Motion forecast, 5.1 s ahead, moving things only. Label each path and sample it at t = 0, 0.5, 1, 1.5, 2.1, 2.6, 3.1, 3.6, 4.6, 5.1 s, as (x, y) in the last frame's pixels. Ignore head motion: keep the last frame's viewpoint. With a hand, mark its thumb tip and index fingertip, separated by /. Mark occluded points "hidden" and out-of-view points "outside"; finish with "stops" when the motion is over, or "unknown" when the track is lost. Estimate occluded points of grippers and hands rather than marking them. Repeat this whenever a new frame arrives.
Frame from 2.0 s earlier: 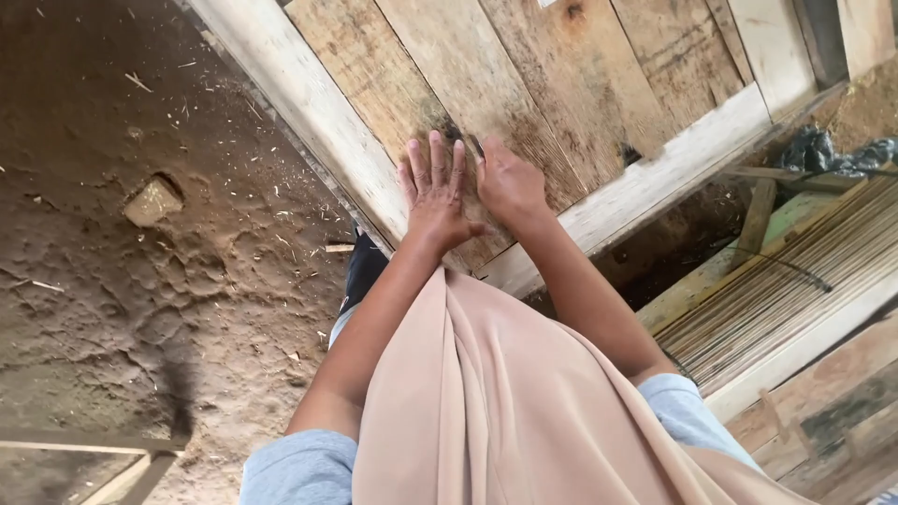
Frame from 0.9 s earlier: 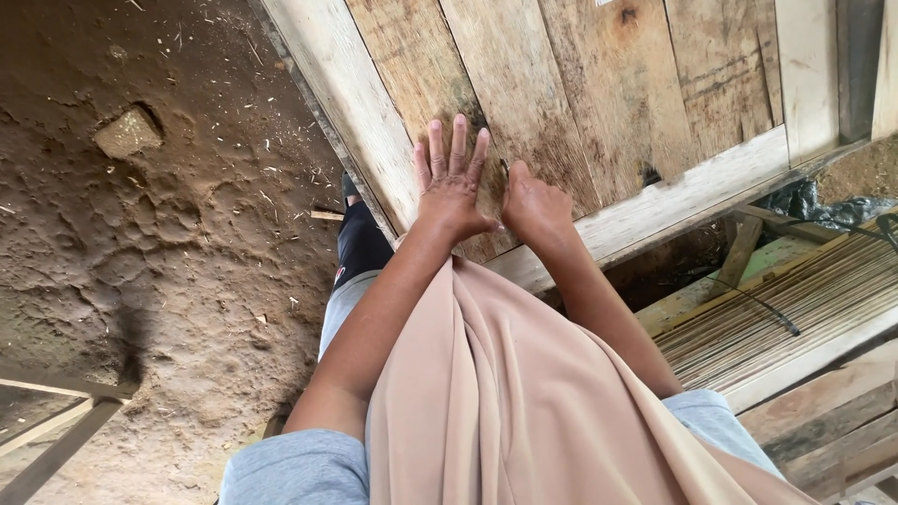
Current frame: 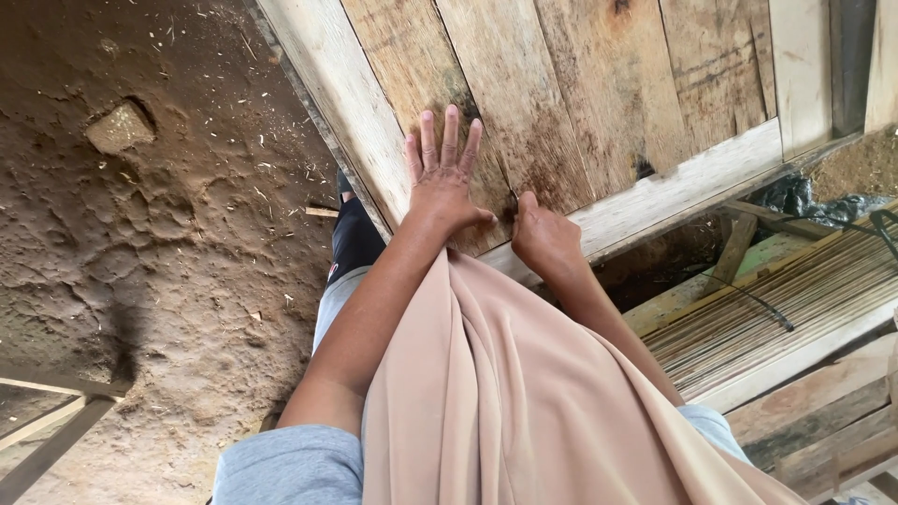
red utility knife: (516, 199) (522, 216) (533, 241) (529, 215) (524, 187) (511, 191) (516, 210) (525, 224) (529, 212) (573, 212)
left hand: (496, 219)/(476, 122) (494, 218)/(475, 121) (493, 222)/(484, 126) (494, 223)/(492, 132) stops
right hand: (518, 218)/(527, 217) (526, 237)/(532, 236) (534, 259)/(539, 260) (516, 194)/(534, 197) (516, 198)/(523, 204) (512, 205)/(520, 206) (517, 227)/(523, 227) (532, 248)/(533, 247) (526, 216)/(537, 218) (556, 207)/(580, 188)

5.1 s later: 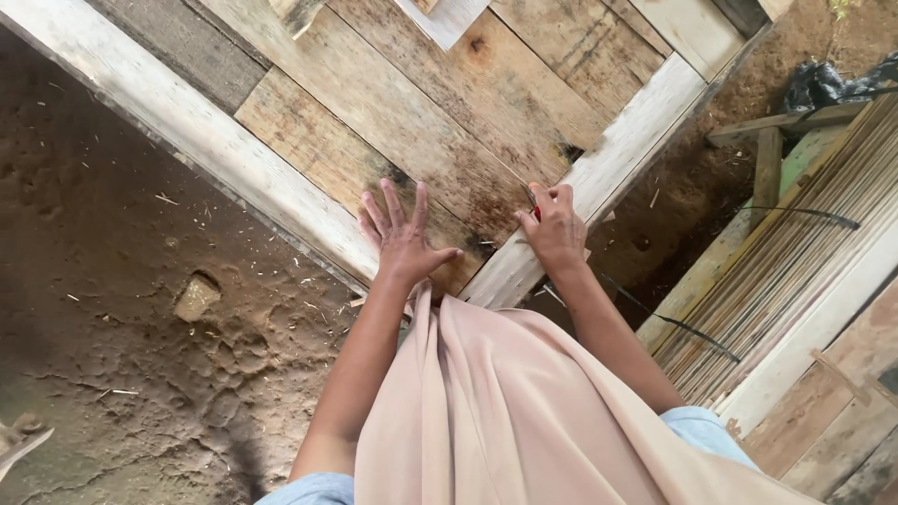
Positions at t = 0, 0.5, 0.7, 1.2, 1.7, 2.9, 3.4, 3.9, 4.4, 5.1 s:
red utility knife: (536, 213) (524, 221) (500, 239) (515, 226) (530, 214) hidden hidden (410, 282) (330, 79) (371, 113)
short veneer offcut with dark edge: (297, 11) (297, 11) (297, 11) (297, 11) (297, 11) (297, 11) (297, 11) (297, 11) outside outside
left hand: (462, 258)/(423, 183) (464, 256)/(428, 186) (465, 256)/(430, 187) (460, 254)/(426, 185) (463, 256)/(438, 185) (414, 213)/(391, 162) (400, 208)/(384, 161) (360, 171)/(354, 133) outside (335, 68)/(343, 59)
right hand: (518, 215)/(533, 190) (509, 227)/(532, 193) (497, 236)/(505, 230) (550, 242)/(551, 227) (514, 217)/(528, 197) (448, 267)/(462, 272) (444, 273)/(459, 277) (379, 244)/(380, 239) (319, 19)/(344, 23) (348, 79)/(380, 83)

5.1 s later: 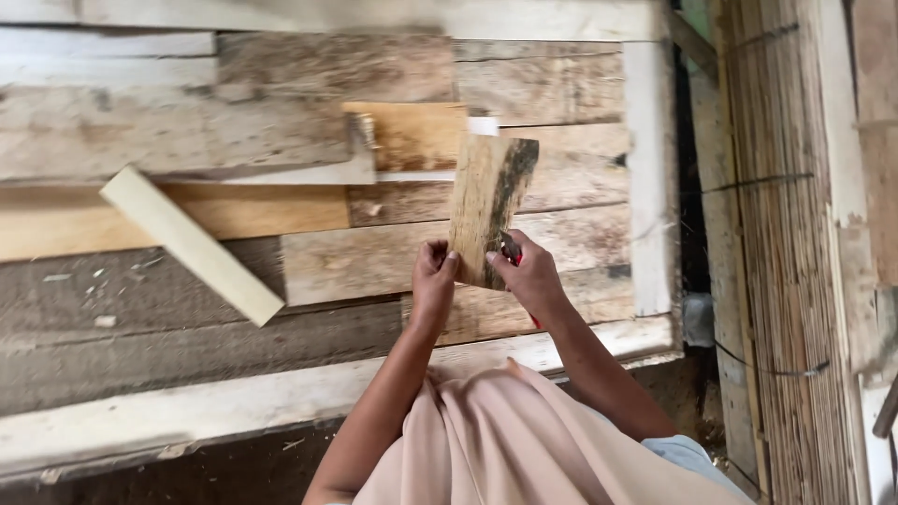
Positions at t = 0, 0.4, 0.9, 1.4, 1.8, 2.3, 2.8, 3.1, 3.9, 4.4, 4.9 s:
red utility knife: (516, 261) (668, 286) hidden hidden hidden hidden hidden hidden hidden hidden (131, 147)
short veneer offcut with dark edge: (490, 208) (725, 205) (788, 233) hidden hidden hidden hidden hidden hidden hidden hidden
small pale narrow wood strip: (192, 245) (192, 245) (192, 245) (192, 245) (192, 245) (192, 245) (192, 245) (199, 247) (149, 261) (86, 211) (49, 217)
left hand: (454, 255)/(447, 243) (645, 260)/(632, 250) (700, 265)/(682, 249) (546, 282)/(538, 252) (420, 279)/(416, 258) (406, 278)/(406, 266) (304, 307)/(302, 296) (226, 266)/(183, 260) (138, 278)/(135, 271) (64, 234)/(42, 240) (91, 200)/(119, 188)
right hand: (486, 256)/(496, 237) (653, 279)/(657, 261) (716, 259)/(719, 241) (651, 245)/(650, 232) (518, 261)/(520, 240) (500, 243)/(497, 229) (367, 216)/(378, 206) (381, 212)/(385, 208) (263, 266)/(259, 238) (170, 192)/(162, 171) (78, 152)/(74, 84)

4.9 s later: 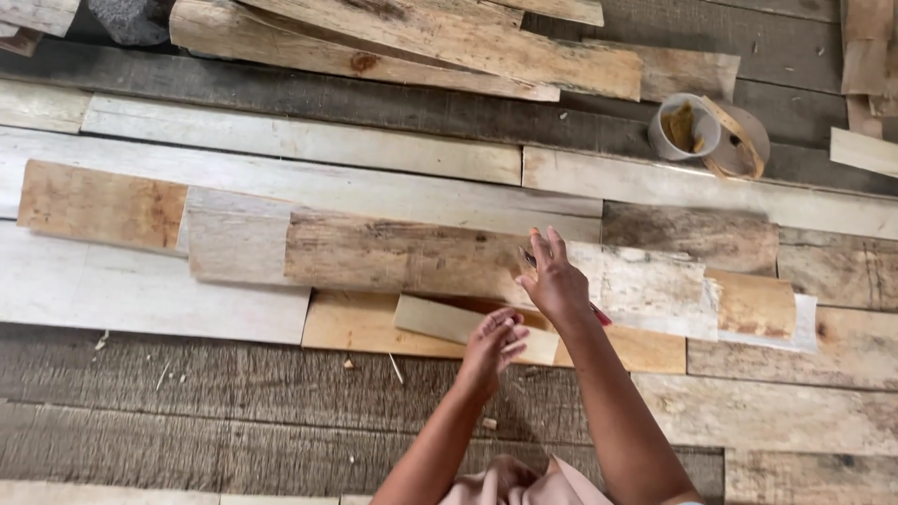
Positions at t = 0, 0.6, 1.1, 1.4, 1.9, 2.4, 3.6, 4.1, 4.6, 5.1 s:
red utility knife: (568, 290) (567, 266) (568, 404) (555, 465) (602, 472) (600, 464) (620, 463) (622, 462) (674, 456) (667, 455)
long speckled veneer sheet: (491, 267) (508, 272) (443, 347) (424, 404) (404, 387) (397, 378) (400, 386) (400, 383) (407, 386) (412, 385)
left hand: (511, 322)/(513, 310) (510, 319)/(490, 313) (457, 374)/(454, 360) (424, 426)/(410, 417) (395, 400)/(389, 397) (398, 401)/(402, 400) (403, 403)/(402, 417) (437, 409)/(434, 423) (538, 422)/(542, 376) (544, 422)/(545, 376)
right hand: (517, 285)/(533, 236) (549, 275)/(553, 262) (509, 386)/(502, 343) (506, 451)/(498, 415) (556, 446)/(555, 413) (557, 438)/(556, 407) (584, 427)/(587, 397) (585, 427)/(589, 399) (639, 422)/(642, 396) (632, 413)/(638, 394)

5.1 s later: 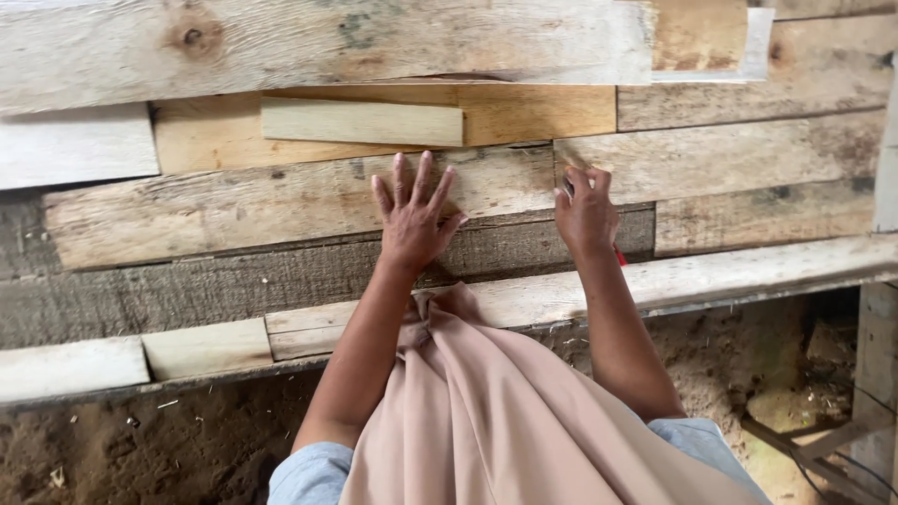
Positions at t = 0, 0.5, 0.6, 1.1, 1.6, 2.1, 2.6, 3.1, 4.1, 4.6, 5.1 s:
red utility knife: (596, 227) (496, 182) (470, 221) (372, 221) (371, 212) (327, 165) (385, 244) (403, 262) (447, 252) (489, 246) (508, 243)
left hand: (462, 218)/(454, 167) (371, 229)/(335, 190) (336, 233)/(296, 196) (284, 253)/(250, 200) (259, 233)/(240, 203) (266, 244)/(257, 229) (249, 236)/(270, 241) (276, 231)/(294, 233) (337, 247)/(315, 186) (372, 246)/(361, 188) (425, 232)/(436, 193)
right hand: (560, 195)/(567, 174) (487, 196)/(487, 169) (422, 212)/(418, 181) (321, 224)/(315, 179) (332, 211)/(324, 166) (327, 199)/(326, 163) (328, 253)/(322, 236) (358, 256)/(340, 221) (420, 229)/(404, 190) (467, 214)/(461, 176) (488, 217)/(481, 175)

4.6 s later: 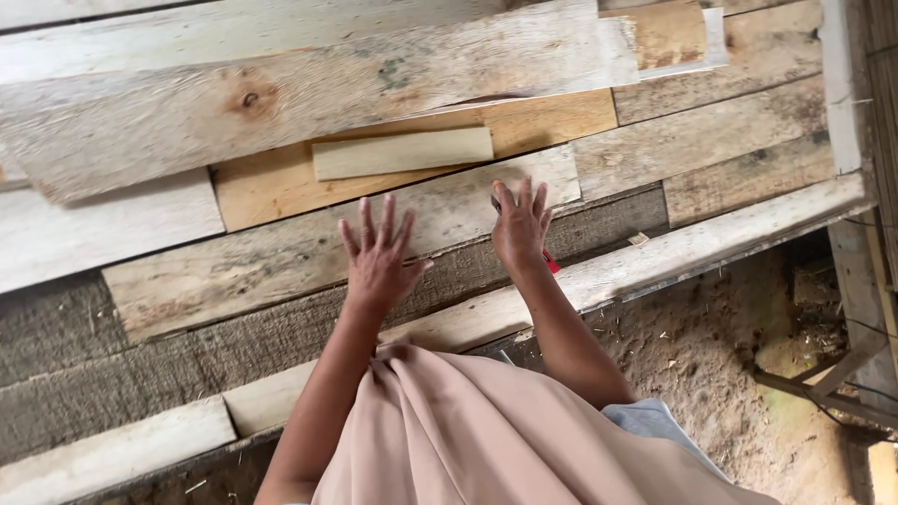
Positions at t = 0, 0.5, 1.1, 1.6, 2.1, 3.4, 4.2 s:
red utility knife: (532, 243) (548, 237) (554, 240) (555, 236) (556, 237) (557, 190) (521, 197)
left hand: (430, 262)/(414, 210) (475, 240)/(479, 203) (474, 241)/(484, 217) (469, 238)/(486, 216) (481, 236)/(490, 210) stops
right hand: (506, 218)/(494, 185) (523, 218)/(512, 181) (530, 221)/(520, 185) (530, 218)/(522, 186) (532, 217)/(523, 185) (543, 186)/(557, 187) (520, 197)/(529, 204)

